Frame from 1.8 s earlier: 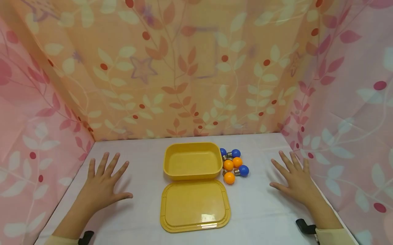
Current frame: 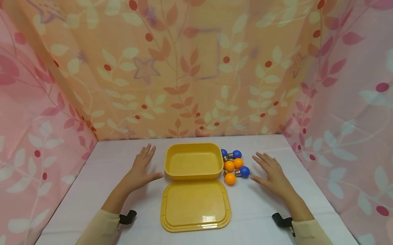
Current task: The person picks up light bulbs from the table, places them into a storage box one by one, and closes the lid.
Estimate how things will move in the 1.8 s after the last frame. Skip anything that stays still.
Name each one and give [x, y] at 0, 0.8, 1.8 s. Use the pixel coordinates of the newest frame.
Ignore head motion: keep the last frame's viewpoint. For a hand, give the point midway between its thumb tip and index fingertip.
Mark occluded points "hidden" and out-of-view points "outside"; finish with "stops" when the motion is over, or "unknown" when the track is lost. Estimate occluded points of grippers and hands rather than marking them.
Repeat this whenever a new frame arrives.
left hand: [157, 162] [165, 162] [167, 165]

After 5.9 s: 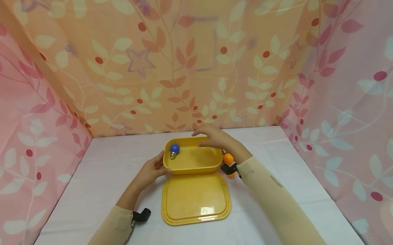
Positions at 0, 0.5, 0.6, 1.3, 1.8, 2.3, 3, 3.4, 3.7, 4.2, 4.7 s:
orange light bulb: [231, 175] [231, 175] [231, 175] [231, 175] [231, 175] [229, 173] [230, 171] [232, 167] [232, 165] [228, 162] [226, 156]
right hand: [194, 141] [214, 156] [217, 157] [230, 170] [229, 172] [228, 172] [230, 172] [233, 168] [232, 166] [227, 163] [226, 158]

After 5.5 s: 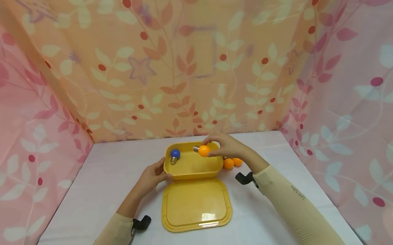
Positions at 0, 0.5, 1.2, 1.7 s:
orange light bulb: [203, 150] [192, 152] [181, 156] [176, 162]
right hand: [203, 152] [191, 153] [180, 156] [174, 163]

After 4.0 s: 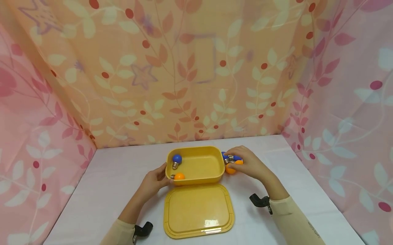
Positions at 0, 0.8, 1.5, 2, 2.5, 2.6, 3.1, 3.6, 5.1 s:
orange light bulb: [230, 169] [230, 169] [230, 169] [230, 169] [235, 164] [234, 164] [231, 156] [219, 148] [192, 153]
right hand: [226, 162] [230, 165] [230, 169] [230, 171] [235, 166] [235, 164] [231, 157] [219, 148] [191, 152]

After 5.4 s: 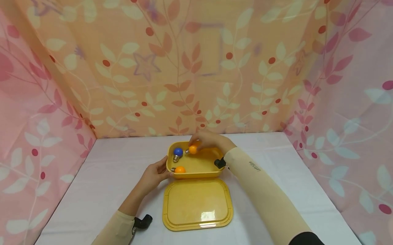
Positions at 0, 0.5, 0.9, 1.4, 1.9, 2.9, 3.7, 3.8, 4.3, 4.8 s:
orange light bulb: [239, 163] [239, 163] [239, 163] [239, 163] [239, 163] [239, 163] [238, 164] [239, 164] [239, 160] [233, 155]
right hand: [191, 149] [192, 150] [198, 146] [215, 149] [231, 157] [240, 162] [237, 164] [238, 164] [240, 160] [233, 155]

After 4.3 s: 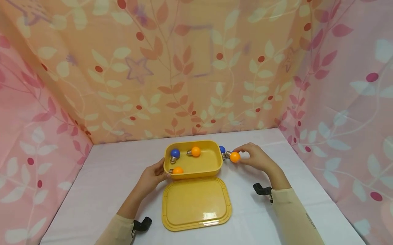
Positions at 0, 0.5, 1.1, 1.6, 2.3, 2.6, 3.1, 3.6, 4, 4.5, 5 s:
orange light bulb: [235, 157] [227, 153] [212, 145] [208, 147] [201, 157] [198, 163] [196, 168] [199, 170] stops
right hand: [235, 158] [228, 153] [213, 145] [207, 147] [199, 157] [197, 163] [196, 169] [198, 159] [213, 150] [228, 151] [234, 152]

